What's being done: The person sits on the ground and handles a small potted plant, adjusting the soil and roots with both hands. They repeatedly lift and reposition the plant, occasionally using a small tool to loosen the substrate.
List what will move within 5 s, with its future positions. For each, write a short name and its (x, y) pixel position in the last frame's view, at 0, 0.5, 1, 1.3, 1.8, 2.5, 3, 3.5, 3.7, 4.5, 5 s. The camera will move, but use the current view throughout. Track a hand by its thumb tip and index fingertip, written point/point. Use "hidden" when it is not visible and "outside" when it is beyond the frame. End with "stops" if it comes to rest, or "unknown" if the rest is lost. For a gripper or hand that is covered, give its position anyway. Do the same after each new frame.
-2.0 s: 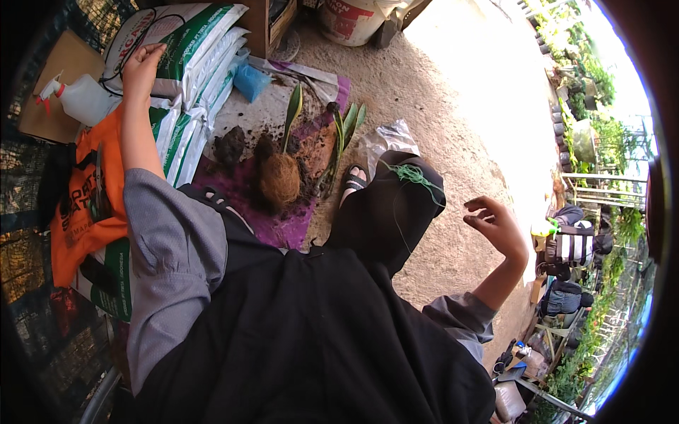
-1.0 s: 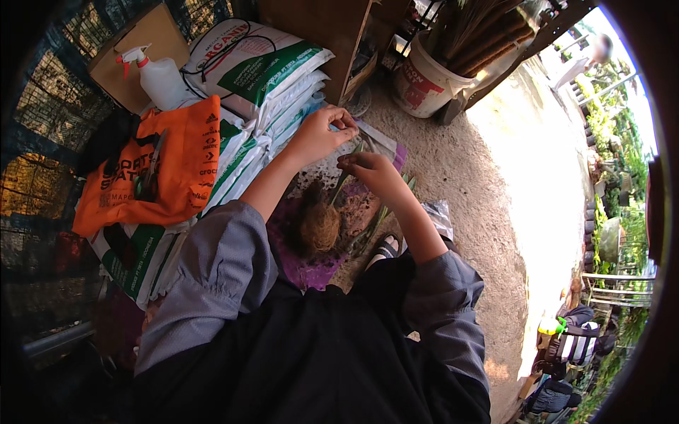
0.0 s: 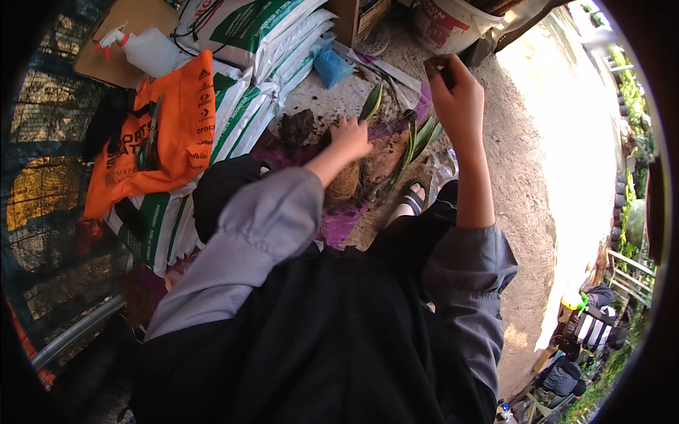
snake plant with coconut-fiber root ball: (343, 180) (343, 180) (345, 168) (339, 173) (334, 143) (363, 109) (359, 134) (364, 104) (370, 100) (367, 84) (355, 81)
left hand: (368, 148)/(362, 126) (358, 182)/(350, 155) (358, 179)/(332, 150) (349, 179)/(321, 155) (342, 137)/(313, 123) (349, 128)/(376, 73) (341, 150)/(366, 97) (354, 126)/(372, 64) (357, 127)/(367, 77) (363, 109)/(342, 62) (356, 102)/(335, 61)
right hand: (433, 69)/(434, 66) (429, 81)/(430, 75) (423, 87)/(426, 80) (417, 86)/(423, 78) (438, 71)/(437, 67) (423, 57)/(410, 53) (395, 71)/(383, 69) (378, 101)/(367, 99) (376, 104)/(365, 102) (398, 123)/(384, 124) (411, 148)/(400, 152)

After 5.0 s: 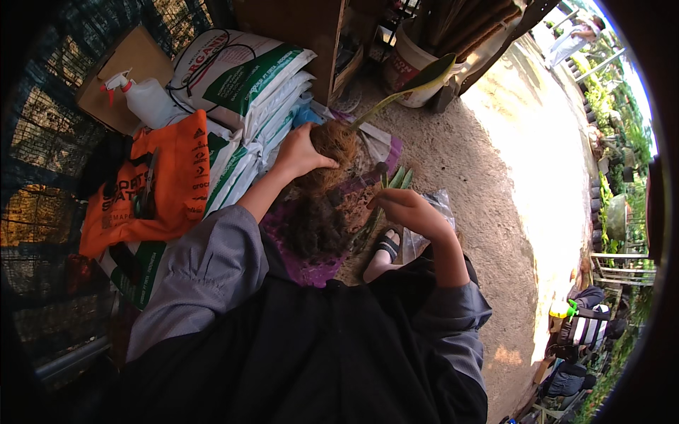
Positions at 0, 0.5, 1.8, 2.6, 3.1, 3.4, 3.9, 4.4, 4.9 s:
snake plant with coconut-fiber root ball: (332, 146) (341, 160) (346, 178) (340, 162) (336, 164) (343, 172) (353, 195) (351, 221) (333, 204)
left hand: (332, 163)/(314, 126) (335, 180)/(331, 128) (338, 195)/(333, 131) (334, 181)/(324, 141) (341, 181)/(330, 145) (341, 182)/(347, 156) (339, 213)/(360, 180) (326, 230)/(356, 196) (313, 202)/(338, 186)
right hand: (381, 201)/(372, 205) (390, 165)/(376, 163) (353, 159)/(337, 148) (368, 201)/(357, 207) (378, 213)/(368, 220) (388, 204)/(379, 211) (390, 195)/(384, 191) (367, 184)/(366, 185) (359, 184)/(358, 182)

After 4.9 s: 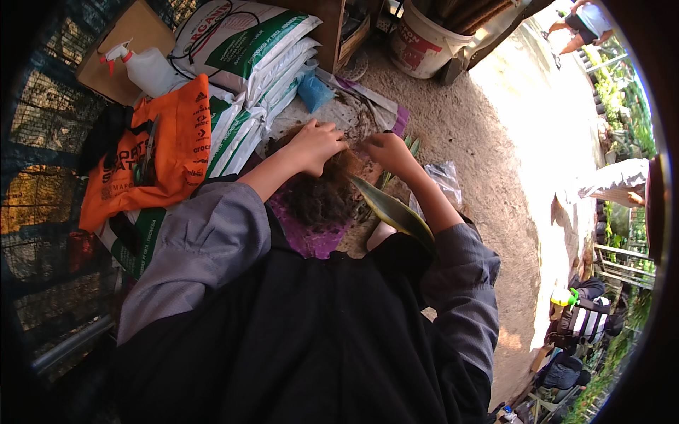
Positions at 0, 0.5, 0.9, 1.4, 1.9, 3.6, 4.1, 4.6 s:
snake plant with coconut-fiber root ball: (337, 166) (338, 144) (352, 142) (352, 125) (352, 115) (352, 109) stops
left hand: (317, 164)/(342, 148) (315, 142)/(337, 121) (336, 146)/(350, 124) (348, 139)/(348, 107) (351, 131)/(343, 91) (343, 105)/(346, 91) stops
right hand: (365, 146)/(363, 145) (370, 126)/(363, 128) (363, 104)/(356, 104) (355, 123)/(356, 117) (363, 134)/(363, 125) (384, 98)/(383, 97) (386, 89)/(388, 89) (388, 93)/(392, 91)

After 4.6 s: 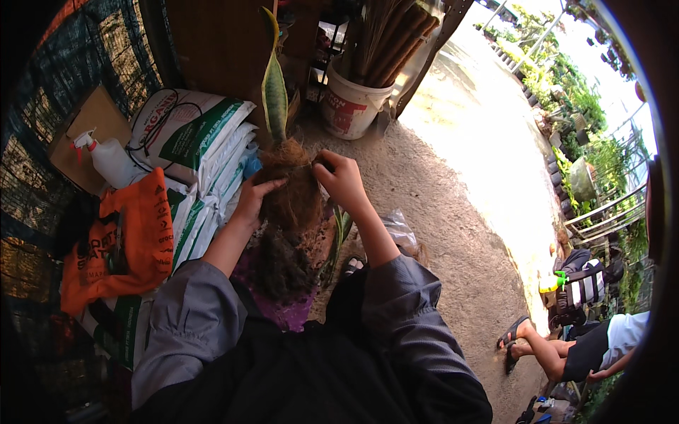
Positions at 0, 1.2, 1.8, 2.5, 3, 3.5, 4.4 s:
snake plant with coconut-fiber root ball: (290, 187) (288, 188) (288, 187) (285, 187) (273, 195) (275, 241) (287, 274)
left hand: (281, 181)/(285, 169) (279, 181)/(283, 171) (281, 182)/(286, 171) (270, 177)/(279, 171) (265, 173)/(274, 171) (271, 221)/(267, 222) (292, 269)/(270, 259)
right hand: (316, 165)/(321, 163) (317, 167)/(323, 163) (314, 167)/(322, 162) (330, 155)/(325, 144) (316, 158)/(317, 147) (328, 159)/(326, 147) (340, 183)/(338, 171)

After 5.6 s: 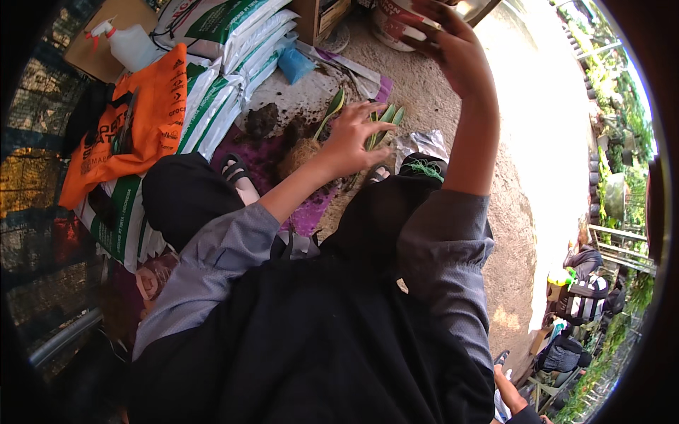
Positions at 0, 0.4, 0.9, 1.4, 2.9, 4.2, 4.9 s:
tangled bundle of green twine: (423, 167) (406, 158) (397, 118) (311, 37) (264, 28) (387, 204) hidden
left hand: (387, 152)/(393, 128) (406, 165)/(408, 154) (396, 117)/(396, 107) (294, 18)/(299, 13) (259, 20)/(262, 20) (371, 179)/(385, 176) (335, 55)/(336, 50)
right hand: (425, 23)/outside (523, 58)/(511, 24) (425, 171)/(427, 155) (401, 153)/(388, 149) (433, 263)/(434, 253) (597, 172)/(596, 152) outside/(356, 1)

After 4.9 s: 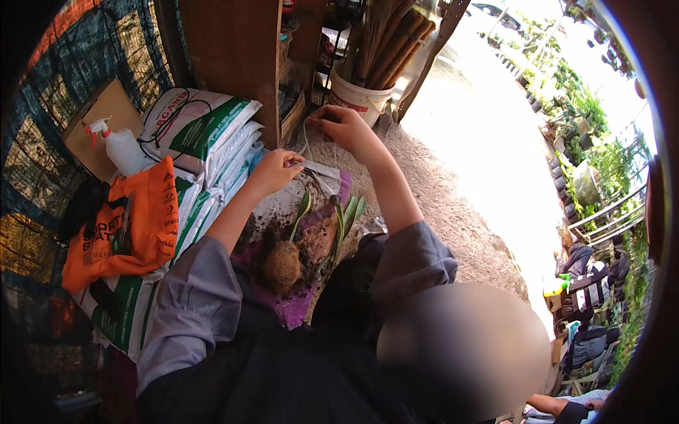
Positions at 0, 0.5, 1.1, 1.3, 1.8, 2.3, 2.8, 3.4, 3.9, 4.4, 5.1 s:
thin strand of green twine: (307, 140) (295, 158) (298, 154) (293, 149) (297, 156) (285, 154) (300, 152) (294, 148) (298, 145) stops
left hand: (300, 169)/(300, 163) (294, 171)/(297, 149) (295, 154)/(296, 159) (287, 155)/(289, 145) (303, 159)/(305, 155) (281, 159)/(284, 141) (299, 155)/(295, 153) (274, 145)/(275, 140) (277, 152)/(276, 149) (294, 158)/(291, 141) (292, 155)/(294, 148)
right hand: (313, 121)/(310, 122) (300, 171)/(300, 165) (310, 153)/(307, 149) (309, 153)/(306, 152) (302, 154)/(297, 152) (308, 153)/(297, 152) (316, 145)/(306, 143) (320, 157)/(320, 154) (325, 143)/(322, 144) (311, 149)/(308, 146) (306, 146)/(303, 145)

